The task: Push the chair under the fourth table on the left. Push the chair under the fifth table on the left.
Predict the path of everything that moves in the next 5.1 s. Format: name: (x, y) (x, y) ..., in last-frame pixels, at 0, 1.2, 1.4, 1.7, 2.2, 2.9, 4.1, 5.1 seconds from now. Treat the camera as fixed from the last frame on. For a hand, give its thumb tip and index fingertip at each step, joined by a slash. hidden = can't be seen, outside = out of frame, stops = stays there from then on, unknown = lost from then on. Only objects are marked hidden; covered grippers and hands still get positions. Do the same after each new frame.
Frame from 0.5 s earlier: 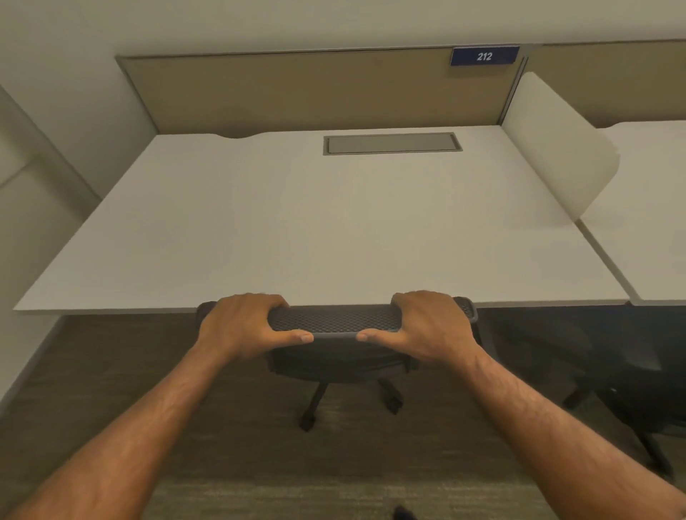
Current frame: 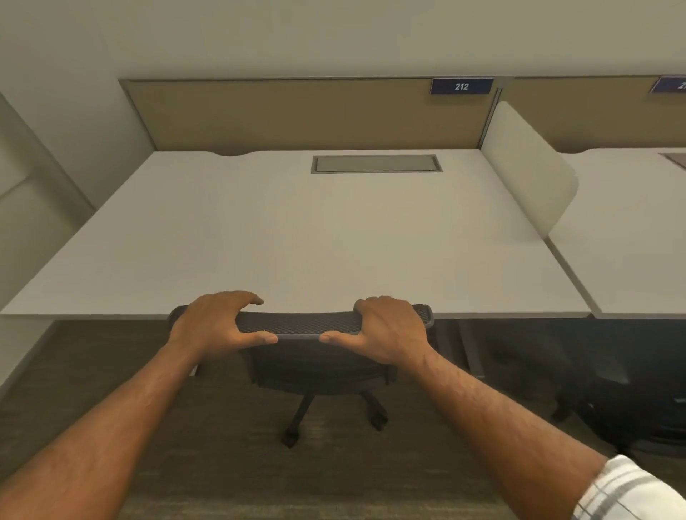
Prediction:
black mesh-back office chair: (316, 359) (285, 300) (285, 300) (285, 300) (285, 300) (285, 300) (285, 300) hidden
black mesh-back office chair: (632, 386) (632, 386) (632, 386) (632, 386) (632, 386) outside outside outside
left hand: (275, 334)/(263, 302) outside/(447, 425) outside/(537, 477) outside outside outside outside outside
right hand: (322, 334)/(372, 330) outside/(633, 494) outside outside outside outside outside outside

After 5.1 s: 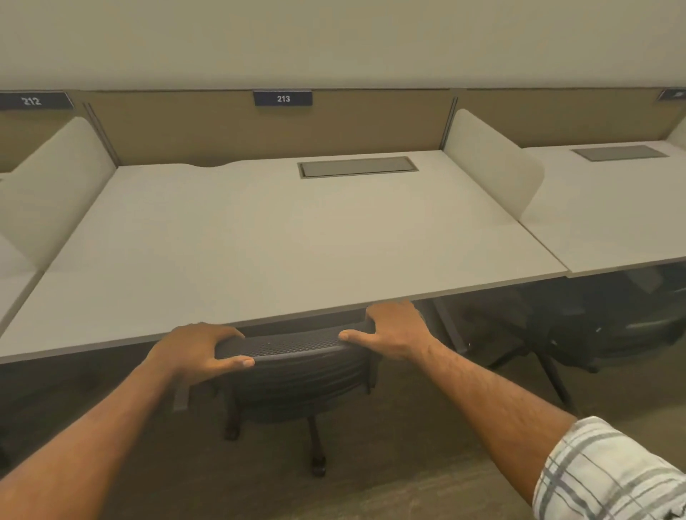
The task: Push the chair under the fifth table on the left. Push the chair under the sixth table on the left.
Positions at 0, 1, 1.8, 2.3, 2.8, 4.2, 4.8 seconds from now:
black mesh-back office chair: (300, 377) (322, 356) (316, 335) stops
black mesh-back office chair: (611, 322) (611, 322) (611, 322) (611, 322) (611, 322) (610, 323) (630, 331)
left hand: (252, 357)/(248, 337) (288, 327)/(271, 315) (420, 344)/(390, 277) (588, 406)/(553, 330) outside outside outside
right hand: (341, 331)/(383, 333) (374, 307)/(380, 284) (491, 329)/(502, 277) (677, 431)/outside outside outside outside

